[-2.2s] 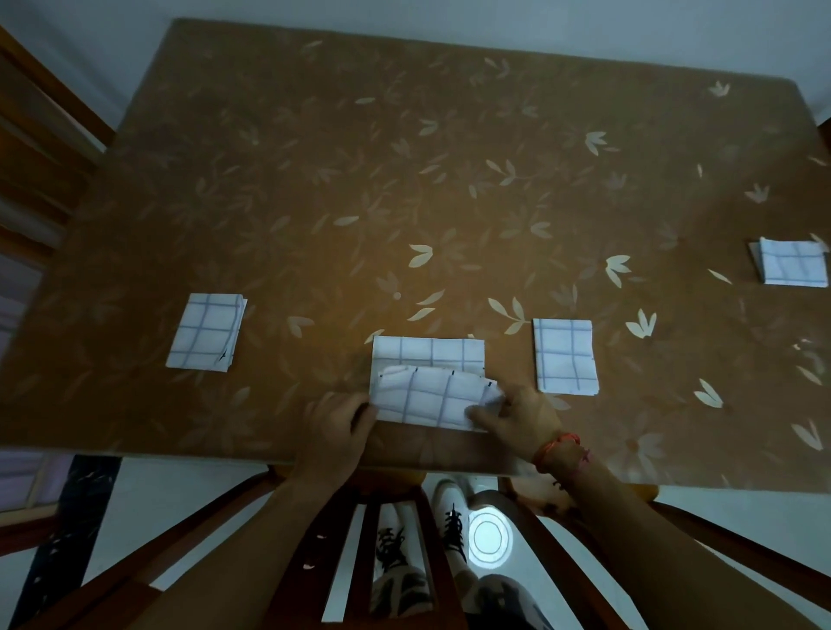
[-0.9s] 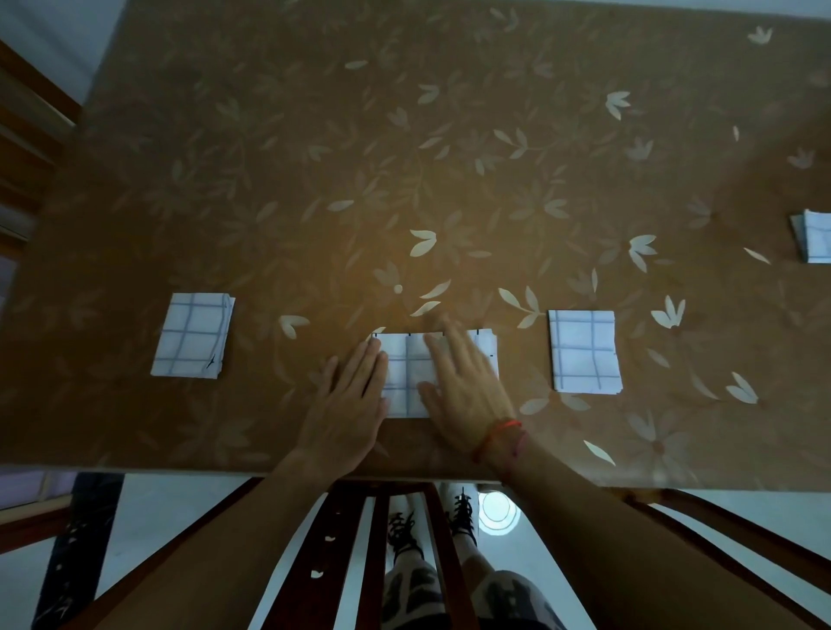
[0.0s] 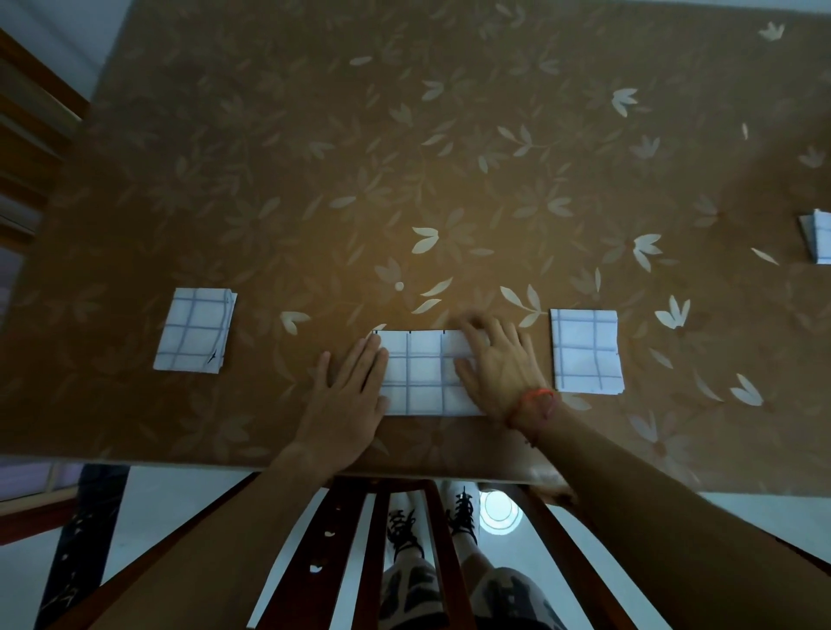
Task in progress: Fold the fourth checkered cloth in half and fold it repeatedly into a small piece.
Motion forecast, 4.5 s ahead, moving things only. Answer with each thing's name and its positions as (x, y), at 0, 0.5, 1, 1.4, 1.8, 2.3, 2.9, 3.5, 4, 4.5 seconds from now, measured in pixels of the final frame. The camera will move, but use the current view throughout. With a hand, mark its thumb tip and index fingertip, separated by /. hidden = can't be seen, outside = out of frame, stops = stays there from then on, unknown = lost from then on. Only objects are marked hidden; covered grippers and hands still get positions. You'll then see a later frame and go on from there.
white checkered cloth: (436, 373) (436, 373) (438, 374) (454, 366) (454, 380) (450, 368) (450, 363) (449, 362) (449, 356) (445, 362)
left hand: (384, 393)/(378, 354) (384, 389)/(380, 350) (382, 386)/(380, 345) (416, 441)/(424, 389) (403, 431)/(419, 391) (414, 392)/(409, 400) (413, 378)/(414, 361) (411, 382)/(410, 348) stops
right hand: (458, 358)/(460, 321) (453, 311)/(467, 308) (475, 345)/(477, 348) (472, 389)/(477, 385) (482, 412)/(486, 382) (482, 403)/(480, 399) (474, 354)/(486, 377) (468, 346)/(477, 343) (422, 375)/(434, 336) (453, 376)/(477, 336)

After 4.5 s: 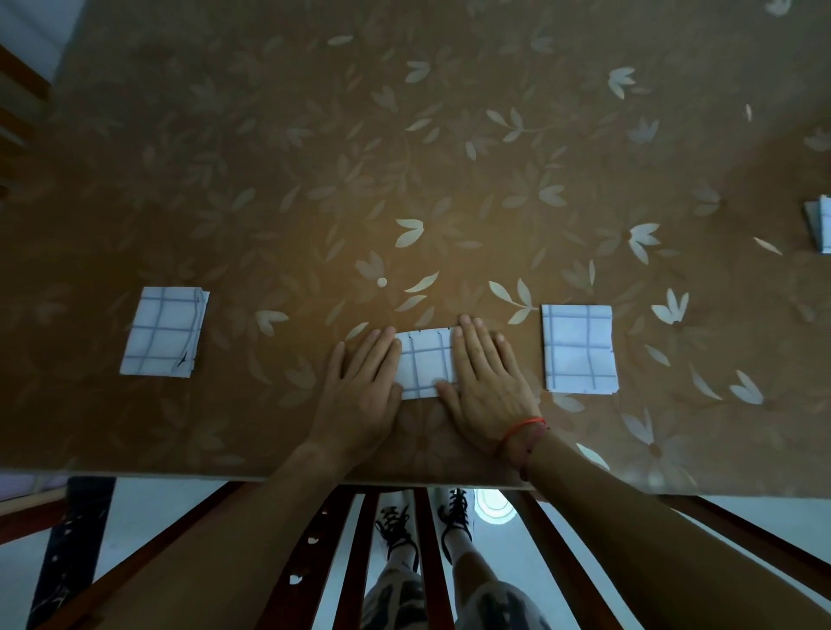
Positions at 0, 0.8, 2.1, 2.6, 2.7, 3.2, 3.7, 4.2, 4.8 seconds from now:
white checkered cloth: (430, 362) (434, 379) (358, 330) (5, 465) outside outside outside outside outside
left hand: (393, 381)/(393, 344) (402, 360)/(397, 334) (314, 344)/(322, 316) outside outside outside unknown
right hand: (438, 377)/(464, 334) (449, 367)/(450, 310) (402, 316)/(408, 319) (69, 420)/(38, 472) (2, 473)/outside outside outside outside outside

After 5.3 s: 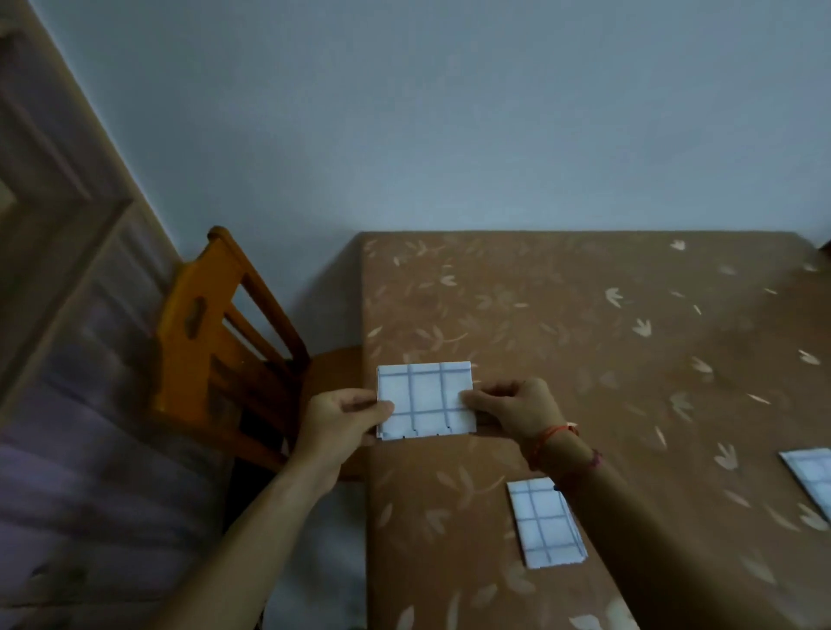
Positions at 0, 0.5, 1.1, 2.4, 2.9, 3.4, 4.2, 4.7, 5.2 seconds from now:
white checkered cloth: (426, 400) (457, 363) (454, 313) (447, 302) stops
left hand: (390, 402)/(387, 395) (424, 367)/(422, 361) (429, 312)/(428, 314) (424, 300)/(424, 307) unknown
right hand: (462, 398)/(466, 403) (487, 359)/(490, 362) (477, 308)/(477, 311) (470, 296)/(469, 300) unknown

